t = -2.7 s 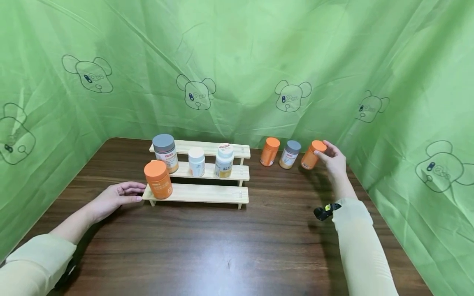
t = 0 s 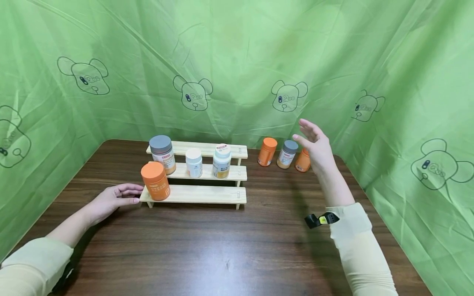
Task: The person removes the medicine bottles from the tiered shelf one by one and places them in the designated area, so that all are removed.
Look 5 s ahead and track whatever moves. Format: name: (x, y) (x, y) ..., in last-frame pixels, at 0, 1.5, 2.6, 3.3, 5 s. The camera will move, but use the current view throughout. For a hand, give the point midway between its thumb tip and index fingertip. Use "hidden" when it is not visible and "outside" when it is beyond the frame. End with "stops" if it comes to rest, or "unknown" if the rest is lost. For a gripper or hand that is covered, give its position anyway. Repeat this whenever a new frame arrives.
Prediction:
white bottle with blue and yellow label: (221, 162) (221, 162) (221, 162) (227, 158) (265, 164)
right hand: (297, 127) (236, 152) (222, 152) (229, 146) (269, 153)

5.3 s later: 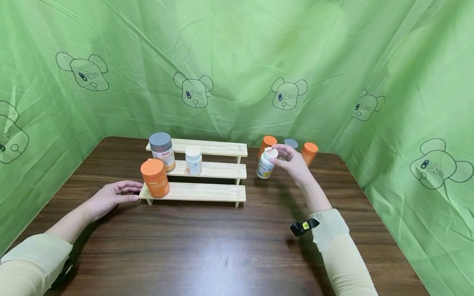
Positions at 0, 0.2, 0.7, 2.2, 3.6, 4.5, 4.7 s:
right hand: (271, 153) (272, 154) (272, 157) (275, 150) (238, 146) (202, 155) (198, 156)

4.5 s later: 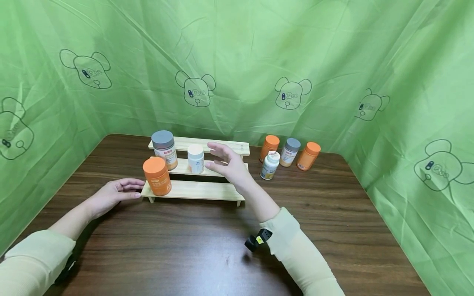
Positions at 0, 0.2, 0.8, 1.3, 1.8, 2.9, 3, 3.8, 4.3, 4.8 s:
small white bottle with white cap: (196, 159) (196, 159) (196, 159) (195, 159) (198, 159) (218, 157) (222, 156) (256, 151) (274, 154) (289, 157)
right hand: (205, 154) (201, 155) (195, 154) (194, 153) (196, 152) (217, 148) (221, 148) (258, 141) (278, 146) (293, 149)

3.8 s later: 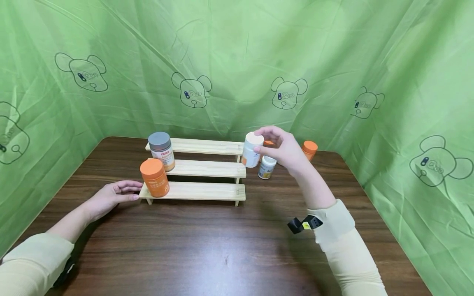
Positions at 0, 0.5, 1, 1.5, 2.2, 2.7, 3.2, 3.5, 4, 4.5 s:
small white bottle with white cap: (252, 150) (271, 153) (284, 156) (291, 160) (288, 167) (286, 169) stops
right hand: (254, 141) (274, 145) (289, 149) (295, 154) (292, 161) (289, 163) (289, 163) (290, 160) (293, 154) (293, 147)

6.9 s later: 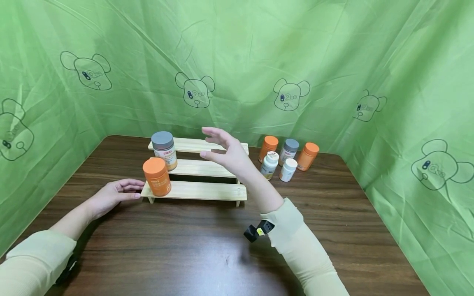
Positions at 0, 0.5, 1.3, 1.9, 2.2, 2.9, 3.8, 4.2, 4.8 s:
large bottle with grey cap: (164, 150) (164, 150) (164, 150) (164, 150) (164, 150) (169, 151) (191, 146) (201, 145) (219, 145)
right hand: (199, 140) (182, 141) (166, 140) (163, 141) (163, 141) (165, 139) (187, 134) (199, 133) (219, 134)

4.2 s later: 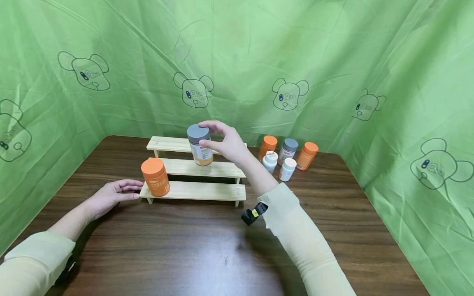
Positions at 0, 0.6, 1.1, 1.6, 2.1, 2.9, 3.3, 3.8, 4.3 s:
large bottle with grey cap: (200, 145) (218, 145) (237, 145) (264, 144) (291, 145) (314, 158) (315, 163) (312, 167) (310, 170)
right hand: (197, 133) (217, 134) (240, 133) (271, 131) (300, 135) (325, 150) (326, 156) (321, 161) (317, 164)

